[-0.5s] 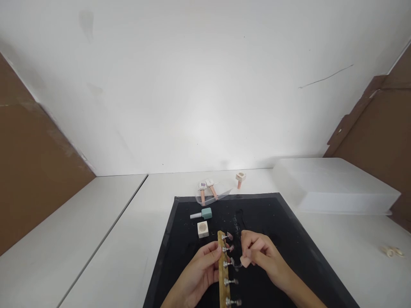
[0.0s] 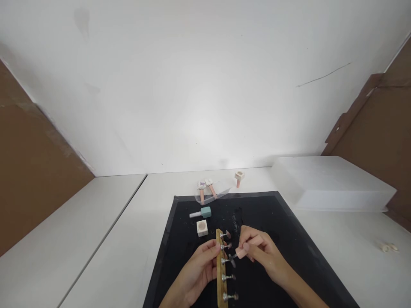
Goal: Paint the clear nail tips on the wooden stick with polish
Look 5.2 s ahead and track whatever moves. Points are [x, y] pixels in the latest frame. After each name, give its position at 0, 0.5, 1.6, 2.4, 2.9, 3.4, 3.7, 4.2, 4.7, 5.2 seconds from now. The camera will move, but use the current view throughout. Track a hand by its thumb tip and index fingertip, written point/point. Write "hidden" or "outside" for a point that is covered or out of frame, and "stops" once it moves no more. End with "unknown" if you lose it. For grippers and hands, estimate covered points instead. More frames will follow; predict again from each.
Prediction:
right hand: [239, 241]/[242, 257] [240, 244]/[245, 260] [241, 239]/[243, 255] [241, 237]/[243, 254] [242, 237]/[239, 246] [244, 246]/[249, 262] [241, 240]/[242, 255] [241, 243]/[246, 262] [241, 242]/[240, 253] [245, 240]/[247, 259]

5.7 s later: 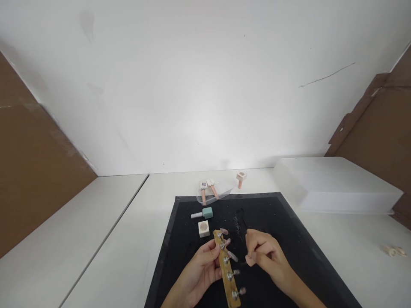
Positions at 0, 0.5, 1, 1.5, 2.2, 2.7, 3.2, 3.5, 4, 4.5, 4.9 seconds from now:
left hand: [222, 244]/[228, 240] [224, 248]/[230, 239] [225, 251]/[230, 240] [225, 253]/[230, 240] [225, 254]/[229, 240] [224, 253]/[229, 241] [226, 256]/[230, 242] [227, 258]/[231, 243] [226, 255]/[231, 242] [224, 250]/[228, 239] [224, 250]/[227, 239]
right hand: [246, 249]/[253, 268] [244, 247]/[247, 261] [246, 244]/[248, 259] [249, 249]/[256, 265] [248, 251]/[256, 265] [246, 253]/[253, 266] [242, 244]/[245, 257] [242, 246]/[248, 258] [243, 246]/[247, 257] [246, 238]/[250, 256] [243, 244]/[250, 259]

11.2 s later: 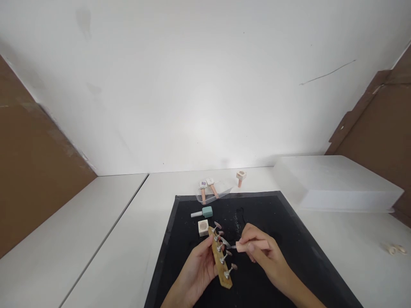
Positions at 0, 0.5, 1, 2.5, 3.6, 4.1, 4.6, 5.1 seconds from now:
pink nail polish brush cap: [250, 246] [250, 248] [251, 249] [251, 256] [248, 257] [250, 254] stops
right hand: [246, 242]/[240, 248] [246, 244]/[239, 250] [247, 241]/[243, 254] [242, 245]/[244, 261] [243, 253]/[237, 262] [244, 243]/[244, 258] [243, 246]/[241, 259] [245, 243]/[244, 256]

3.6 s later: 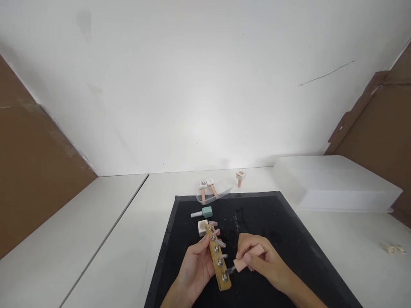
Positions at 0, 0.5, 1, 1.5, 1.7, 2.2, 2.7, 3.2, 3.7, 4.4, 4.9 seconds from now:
wooden stick with clear nail tips: [218, 257] [217, 256] [218, 256] [217, 256] [218, 257] [220, 264] [223, 271] [223, 272] [222, 269] [221, 269] [223, 273]
pink nail polish brush cap: [248, 258] [250, 254] [250, 253] [250, 253] [250, 257] [251, 248] [249, 244] [249, 242] [248, 251] [252, 240] [249, 244]
left hand: [211, 234]/[220, 232] [211, 234]/[218, 231] [211, 234]/[218, 231] [211, 235]/[218, 231] [211, 234]/[218, 231] [211, 234]/[220, 231] [217, 238]/[227, 240] [218, 241]/[227, 239] [220, 243]/[227, 238] [221, 247]/[228, 243] [220, 244]/[228, 243]
right hand: [242, 253]/[237, 263] [244, 244]/[244, 258] [242, 246]/[241, 260] [245, 244]/[244, 256] [243, 249]/[241, 262] [244, 236]/[245, 253] [244, 238]/[240, 244] [242, 233]/[241, 244] [242, 241]/[240, 253] [245, 231]/[246, 243] [242, 235]/[242, 246]

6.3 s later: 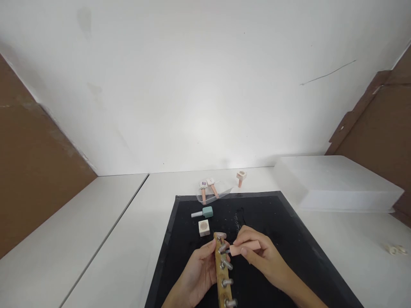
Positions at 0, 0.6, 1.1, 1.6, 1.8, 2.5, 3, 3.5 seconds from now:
pink nail polish brush cap: [245, 248] [248, 241] [250, 239] stops
left hand: [218, 239]/[226, 241] [218, 239]/[228, 244] [223, 244]/[232, 250] stops
right hand: [240, 247]/[233, 248] [241, 235]/[240, 243] [246, 232]/[241, 238] [246, 229]/[248, 240] [247, 233]/[243, 241] [248, 232]/[250, 245] [247, 233]/[244, 244] [248, 231]/[246, 242]

